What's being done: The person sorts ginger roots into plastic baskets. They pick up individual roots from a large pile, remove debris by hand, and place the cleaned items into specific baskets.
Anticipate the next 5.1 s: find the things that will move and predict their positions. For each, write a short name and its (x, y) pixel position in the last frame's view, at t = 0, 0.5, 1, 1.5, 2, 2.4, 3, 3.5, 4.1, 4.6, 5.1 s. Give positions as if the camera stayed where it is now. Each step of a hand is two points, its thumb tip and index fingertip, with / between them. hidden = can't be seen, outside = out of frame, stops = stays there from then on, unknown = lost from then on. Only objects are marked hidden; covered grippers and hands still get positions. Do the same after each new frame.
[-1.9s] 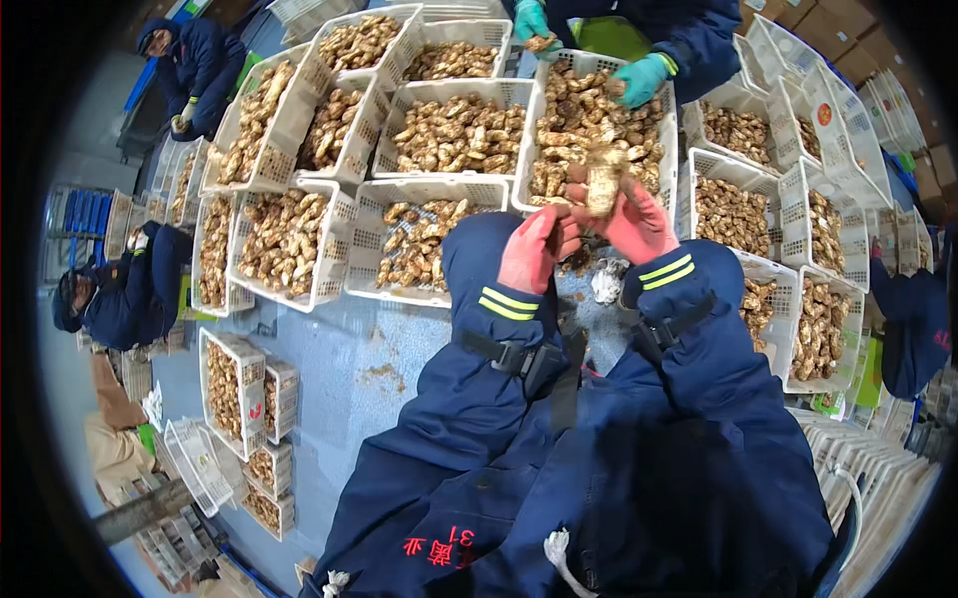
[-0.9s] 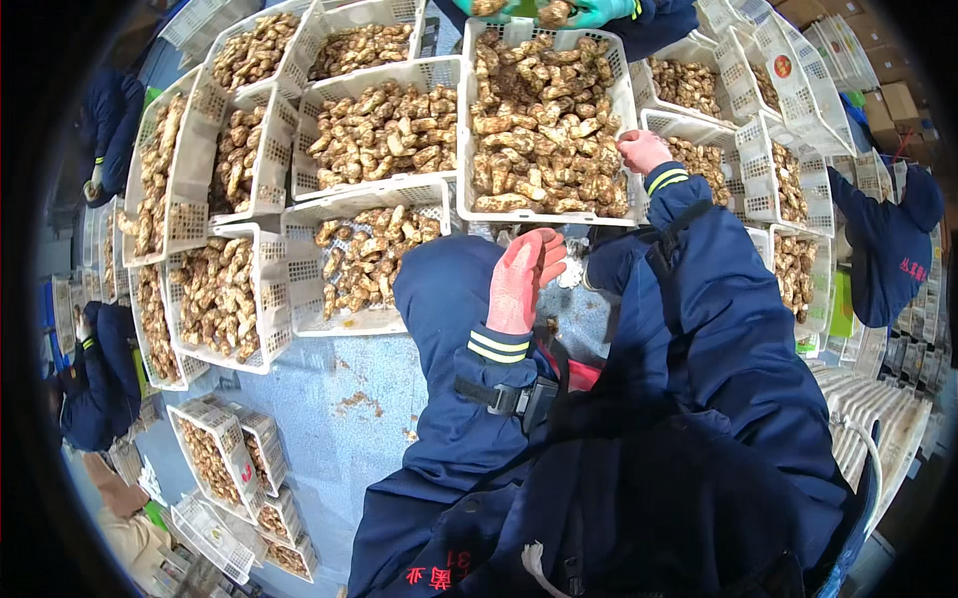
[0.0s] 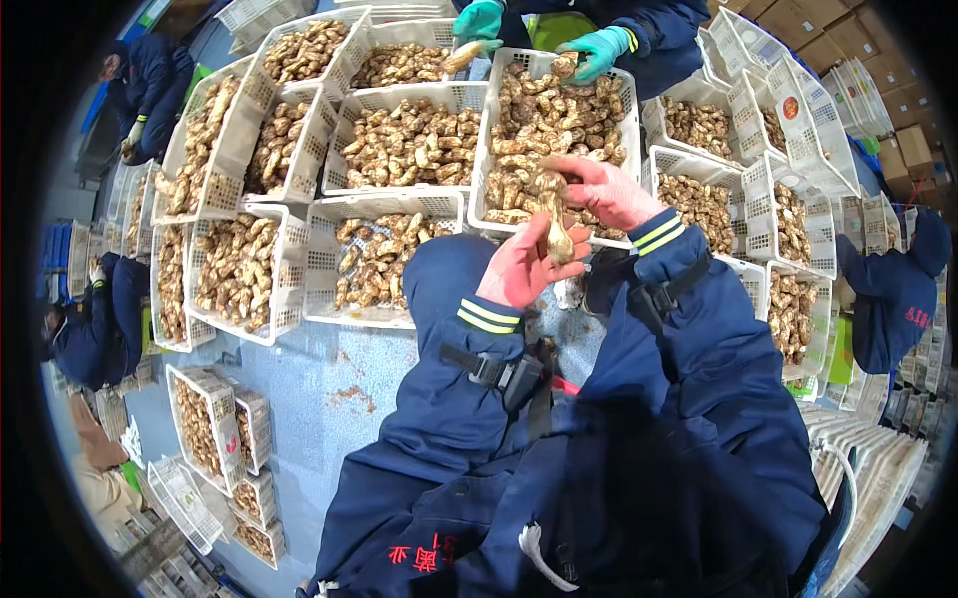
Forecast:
slender tan root: (555, 217) (536, 245) (525, 230) (455, 220) (432, 156) hidden hidden hidden hidden hidden hidden
cream root with round cap: hidden hidden hidden hidden hidden hidden (513, 217) (518, 209) (560, 204) (545, 209) hidden
left hand: (532, 215)/(567, 221) (515, 221)/(526, 214) (518, 232)/(530, 224) (442, 218)/(469, 218) (414, 163)/(433, 160) (520, 198)/(532, 197) (508, 222)/(520, 211) (531, 226)/(523, 209) (517, 234)/(526, 225) (509, 241)/(522, 234) (505, 244)/(520, 237)
right hand: (572, 189)/(547, 163) (556, 254)/(547, 264) (557, 244)/(543, 260) (566, 275)/(563, 263) (585, 172)/(593, 165) (571, 170)/(580, 173) (594, 233)/(598, 236) (558, 233)/(554, 191) (573, 215)/(559, 183) (559, 214)/(537, 191) (546, 153)/(538, 148)

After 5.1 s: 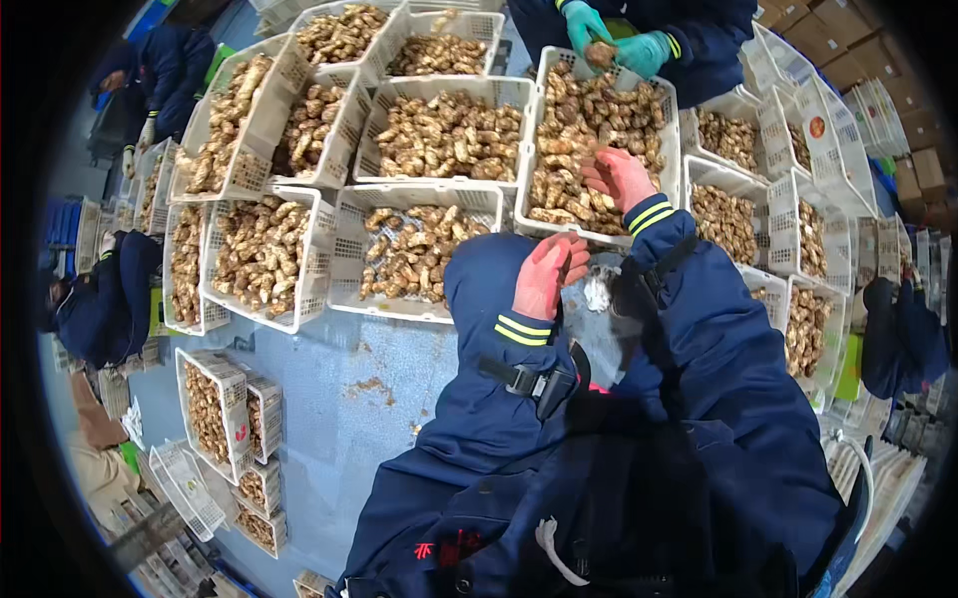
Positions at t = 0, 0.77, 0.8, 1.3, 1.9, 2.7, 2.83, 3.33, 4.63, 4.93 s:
tan root with dark brown cap: hidden (575, 202) (582, 211) (567, 204) (604, 204) hidden hidden hidden hidden hidden
left hand: (562, 242)/(573, 236) (575, 217)/(581, 214) (578, 212)/(582, 208) (584, 225)/(571, 212) (549, 222)/(555, 214) (554, 226)/(568, 223) (569, 224)/(582, 223) (580, 239)/(591, 239) (558, 219)/(580, 220) (532, 186)/(556, 189)
right hand: (601, 155)/(593, 149) (596, 216)/(597, 180) (596, 230)/(596, 189) (627, 222)/(610, 192) (620, 212)/(604, 185) (618, 167)/(611, 165) (641, 173)/(636, 172) (613, 211)/(614, 216) (689, 189)/(682, 182) (630, 172)/(639, 165)

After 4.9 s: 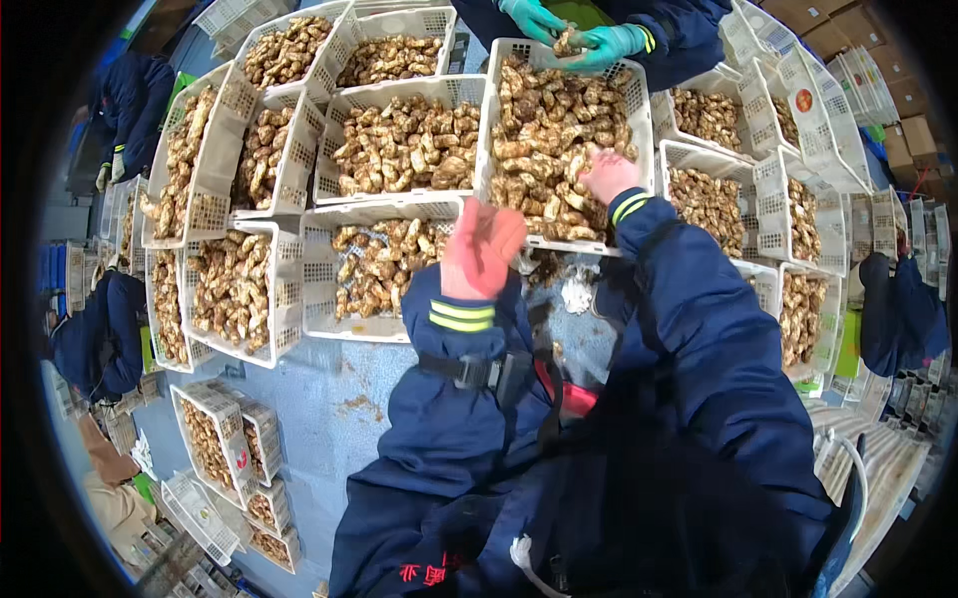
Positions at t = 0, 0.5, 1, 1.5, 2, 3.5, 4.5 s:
long white root with cap: hidden hidden hidden (560, 203) (496, 240) (545, 239) (499, 213)
left hand: (477, 204)/(506, 201) (527, 219)/(542, 214) (542, 254)/(557, 251) (560, 239)/(563, 225) (491, 248)/(523, 248) (539, 249)/(556, 252) (509, 244)/(516, 233)
right hand: (594, 166)/(604, 157) (610, 147)/(604, 144) (570, 163)/(589, 156) (581, 183)/(554, 159) (554, 193)/(538, 184) (567, 184)/(562, 169) (524, 227)/(530, 214)

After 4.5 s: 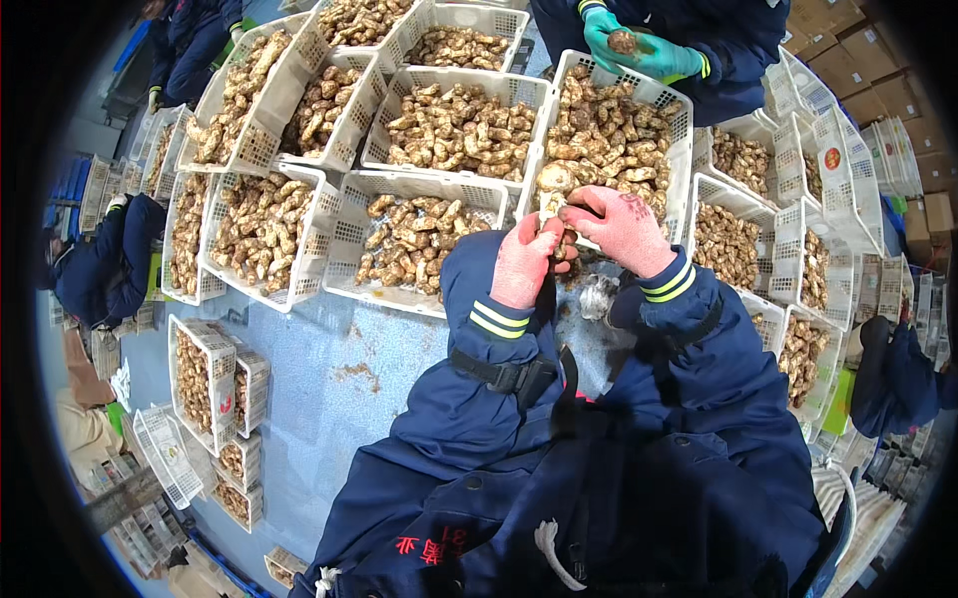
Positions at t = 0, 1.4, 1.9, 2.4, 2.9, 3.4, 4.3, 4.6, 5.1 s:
long white root with cap: (551, 200) (395, 205) hidden hidden hidden hidden hidden hidden hidden
brown root with wide cap: hidden hidden hidden hidden hidden (638, 196) (601, 248) (582, 249) (576, 250)
left hand: (554, 230)/(561, 222) (398, 231)/(401, 222) (309, 252)/(323, 249) (560, 219)/(579, 218) (564, 237)/(579, 238) (580, 241)/(577, 219) (601, 254)/(618, 261) (580, 249)/(598, 253) (570, 238)/(596, 243)
right hand: (572, 216)/(577, 207) (650, 211)/(662, 191) (654, 218)/(665, 194) (643, 211)/(648, 197) (648, 219)/(648, 207) (663, 190)/(649, 188) (612, 223)/(599, 215) (634, 204)/(623, 198) (646, 202)/(630, 197)

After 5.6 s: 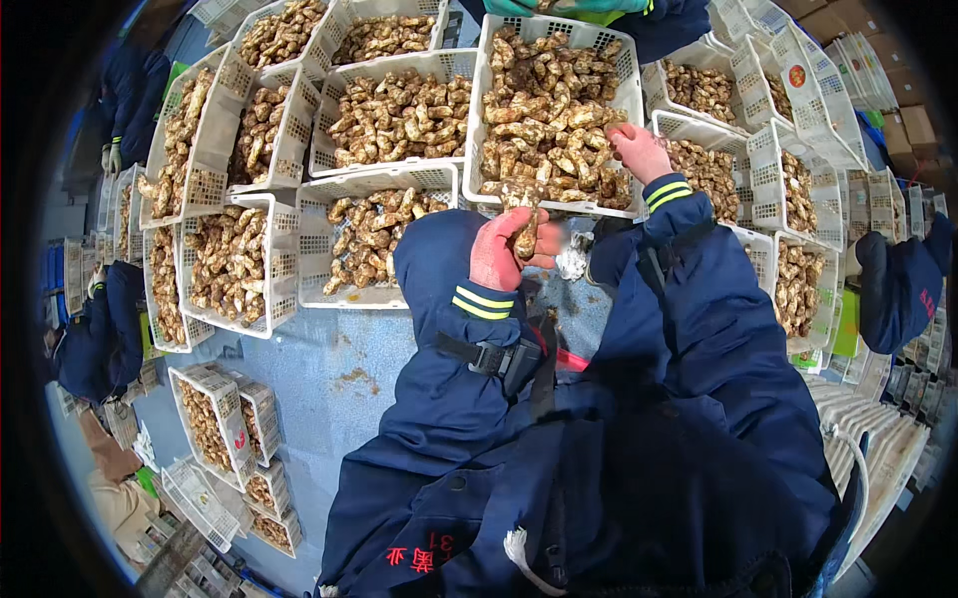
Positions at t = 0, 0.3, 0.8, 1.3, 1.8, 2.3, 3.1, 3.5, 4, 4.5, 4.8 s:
small pale root: hidden hidden hidden (538, 183) (524, 203) hidden hidden hidden hidden hidden hidden
white-stemmed root with brown cap: hidden hidden hidden hidden hidden (631, 143) (524, 204) (547, 213) (536, 188) hidden hidden
left hand: (520, 210)/(543, 217) (542, 218)/(556, 220) (490, 143)/(506, 141) (514, 167)/(537, 168) (505, 187)/(526, 190) (515, 171)/(533, 171) (510, 179)/(540, 187) (546, 203)/(568, 211) (546, 210)/(548, 198) (467, 148)/(491, 151) (542, 194)/(554, 189)
right hand: (610, 132)/(611, 131) (585, 152)/(594, 135) (586, 136)/(595, 131) (577, 205)/(566, 188) (642, 135)/(634, 130) (621, 170)/(626, 167) (599, 181)/(585, 154) (548, 174)/(535, 155) (619, 121)/(602, 116) (615, 144)/(615, 140) (617, 180)/(621, 178)

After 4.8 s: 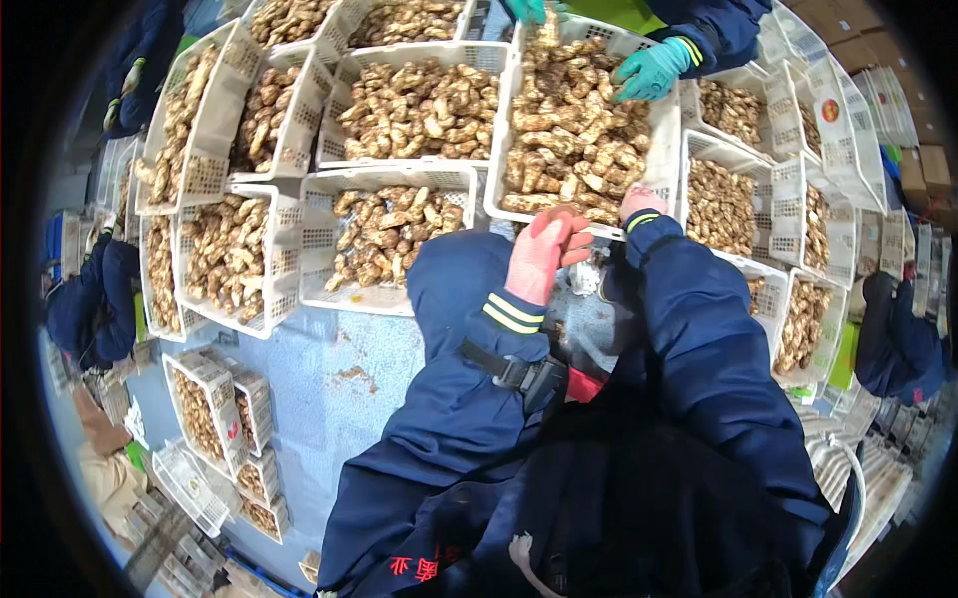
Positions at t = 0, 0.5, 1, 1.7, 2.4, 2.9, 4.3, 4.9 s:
short beige root: hidden hidden hidden (541, 209) (574, 250) (546, 251) hidden hidden
left hand: (561, 217)/(573, 211) (555, 218)/(565, 210) (559, 220)/(570, 215) (540, 217)/(556, 209) (578, 239)/(579, 234) (538, 236)/(561, 244) (515, 202)/(531, 194) (553, 236)/(566, 230)
right hand: (632, 195)/(636, 192) (632, 176)/(627, 164) (629, 194)/(631, 194) (599, 213)/(589, 190) (587, 197)/(576, 176) (654, 146)/(632, 141) (607, 188)/(609, 179) (550, 182)/(550, 180)

